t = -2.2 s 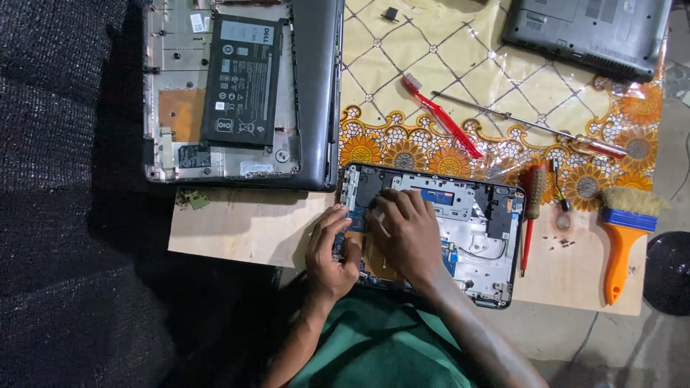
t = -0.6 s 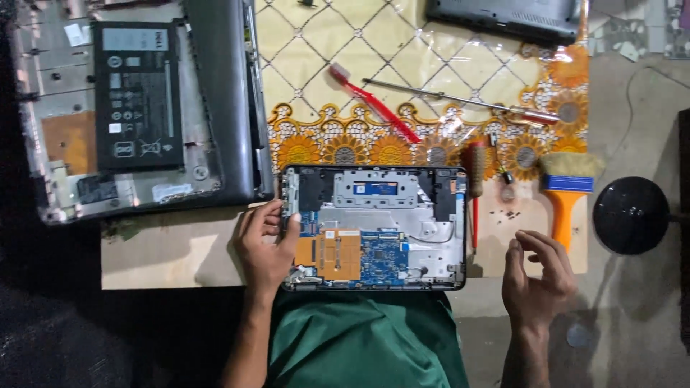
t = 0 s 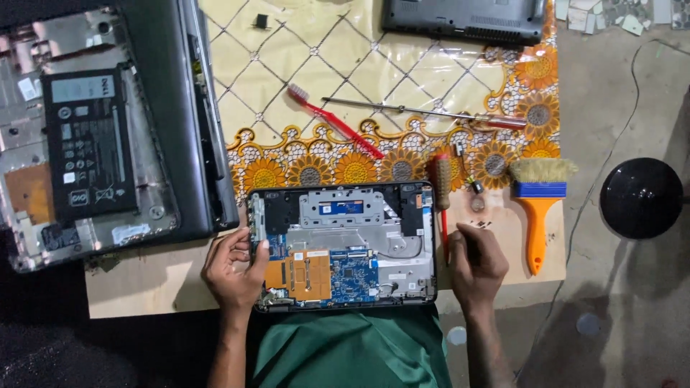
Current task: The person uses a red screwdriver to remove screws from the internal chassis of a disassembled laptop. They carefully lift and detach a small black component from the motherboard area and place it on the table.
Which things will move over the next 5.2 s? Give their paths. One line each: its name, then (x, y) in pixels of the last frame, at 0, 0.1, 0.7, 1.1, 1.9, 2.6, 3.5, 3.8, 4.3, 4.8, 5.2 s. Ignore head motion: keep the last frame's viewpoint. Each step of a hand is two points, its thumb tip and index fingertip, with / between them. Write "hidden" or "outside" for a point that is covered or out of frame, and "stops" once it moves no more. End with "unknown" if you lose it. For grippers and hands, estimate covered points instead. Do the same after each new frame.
red screwdriver with tan grip: (442, 198) (442, 198) (442, 198) (442, 198) (498, 227) (510, 283) (450, 281) (421, 282) (429, 309) (438, 332) (433, 332)
left hand: (265, 242)/(244, 229) (260, 241)/(246, 229) (263, 243)/(247, 231) (264, 242)/(249, 232) (262, 245)/(243, 233) (261, 244)/(247, 235) (260, 244)/(246, 233) (260, 242)/(247, 232) (259, 245)/(246, 232) (352, 299)/(352, 282) (371, 310)/(372, 289)
right hand: (460, 229)/(458, 224) (455, 234)/(455, 227) (453, 233)/(456, 224) (448, 210)/(459, 194) (502, 223)/(510, 203) (516, 293)/(537, 283) (458, 294)/(513, 279) (426, 296)/(468, 281) (428, 324)/(470, 317) (433, 347)/(478, 350) (427, 348)/(465, 355)

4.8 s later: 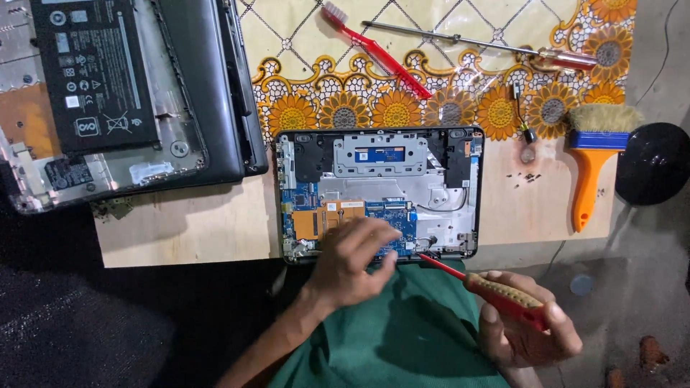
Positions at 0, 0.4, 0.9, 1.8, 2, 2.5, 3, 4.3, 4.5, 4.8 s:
red screwdriver with tan grip: (487, 288) (480, 289) (457, 296) (459, 292) (455, 296) (448, 290) (466, 289) (453, 301) (457, 302) (453, 299)
left hand: (395, 252)/(397, 233) (411, 264)/(414, 242) (425, 278)/(465, 266) (436, 270)/(454, 254) (412, 188)/(426, 165) (405, 181)/(422, 164) (405, 179)/(421, 166) stops
right hand: (486, 302)/(549, 307) (476, 304)/(532, 311) (466, 340)/(472, 312) (462, 327)/(479, 298) (460, 335)/(476, 308) (494, 355)/(463, 328) (479, 332)/(506, 305) (455, 346)/(479, 336) (470, 354)/(493, 338) (490, 367)/(481, 347)

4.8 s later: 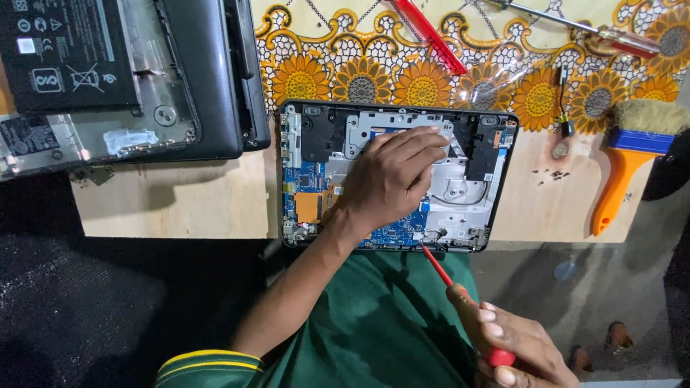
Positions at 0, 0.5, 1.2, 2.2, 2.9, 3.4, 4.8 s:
red screwdriver with tan grip: (464, 304) (474, 308) (469, 311) (482, 308) (486, 315) (488, 311) (534, 319)
left hand: (428, 165)/(445, 154) (442, 186)/(457, 172) (442, 154)/(456, 122) (443, 187)/(459, 175) (416, 248)/(428, 243) (415, 248)/(424, 243) (421, 244)/(421, 248)
right hand: (497, 381)/(493, 362) (503, 365)/(537, 345) (479, 365)/(506, 365) (492, 364)/(515, 341) (494, 356)/(516, 359) (514, 359)/(534, 364) (598, 376)/(626, 382)

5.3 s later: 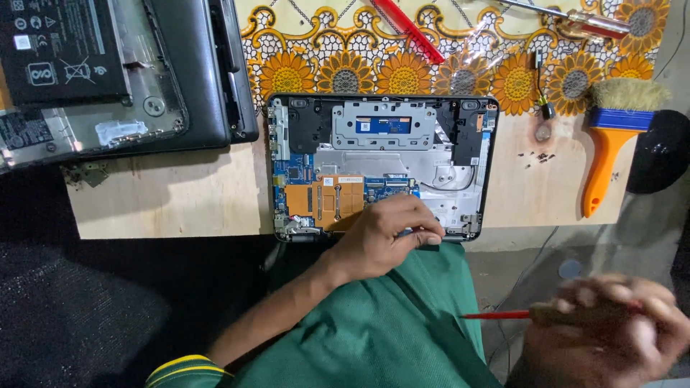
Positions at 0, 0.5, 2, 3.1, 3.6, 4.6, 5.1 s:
red screwdriver with tan grip: (550, 314) (480, 284) (589, 268) (445, 300) (505, 298) (448, 258) (463, 253)
left hand: (438, 239)/(442, 236) (440, 272)/(437, 248) (287, 214)/(290, 207) (291, 237)/(270, 208) (302, 248)/(262, 201) (300, 248)/(284, 219) (299, 244)/(283, 216)
right hand: (636, 328)/(643, 311) (434, 279)/(441, 270) (554, 236)/(569, 236) (461, 320)/(501, 303) (569, 290)/(534, 276) (419, 239)/(423, 216) (435, 237)/(437, 216)

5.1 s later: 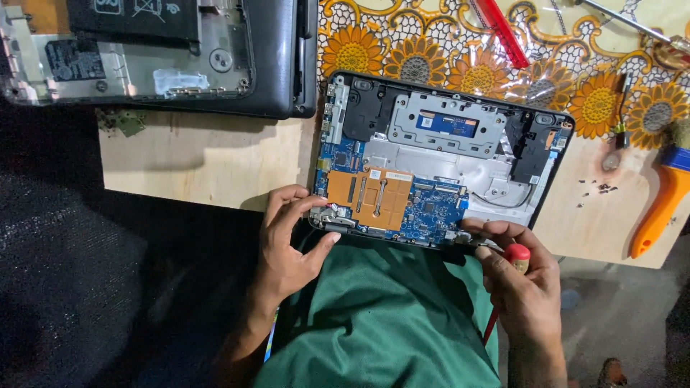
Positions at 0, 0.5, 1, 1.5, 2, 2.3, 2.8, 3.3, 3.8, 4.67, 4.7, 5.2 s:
red screwdriver with tan grip: (511, 274) (515, 273) (512, 274) (535, 287) (537, 281) (520, 270) (517, 267) (550, 268) (517, 251) (489, 234) (489, 235) (479, 228)
left hand: (336, 233)/(325, 201) (335, 234)/(325, 200) (336, 236)/(325, 200) (336, 235)/(326, 201) (345, 235)/(324, 196) (406, 241)/(414, 174) (408, 239)/(434, 170) (410, 237)/(436, 172) (415, 236)/(453, 177) (363, 224)/(402, 159) (360, 223)/(402, 157) (343, 191)/(391, 157)
right hand: (482, 251)/(487, 229) (490, 253)/(491, 234) (489, 253)/(491, 235) (509, 261)/(510, 244) (516, 256)/(514, 239) (493, 241)/(496, 229) (491, 245)/(496, 225) (520, 239)/(521, 237) (492, 239)/(494, 230) (467, 227)/(480, 188) (466, 227)/(481, 186) (449, 227)/(476, 179)

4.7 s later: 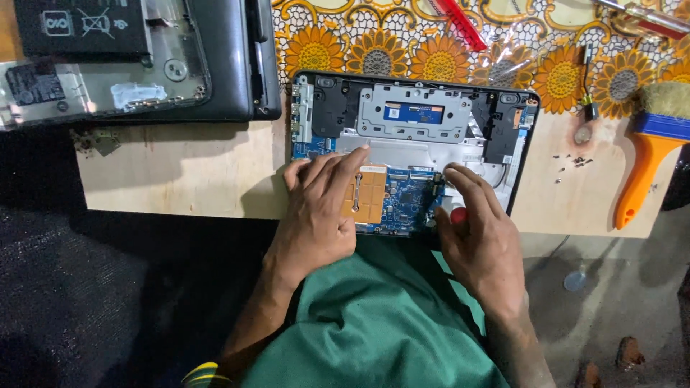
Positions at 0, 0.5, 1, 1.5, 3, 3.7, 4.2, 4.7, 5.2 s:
red screwdriver with tan grip: (459, 218) (451, 213) (449, 203) (459, 202) (309, 177) (221, 208) (217, 230) (218, 231) hidden
left hand: (334, 219)/(365, 150) (313, 188)/(354, 151) (329, 235)/(279, 177) (331, 235)/(280, 171) (305, 201)/(281, 167) (307, 214)/(286, 174) (315, 209)/(285, 176) (312, 214)/(291, 181) (306, 222)/(284, 177)
right hand: (437, 212)/(447, 171) (423, 214)/(444, 164) (411, 205)/(444, 165) (422, 200)/(442, 175) (319, 199)/(340, 148) (223, 244)/(206, 222) (210, 242)/(211, 235) (207, 220)/(199, 238) (205, 215)/(222, 223)

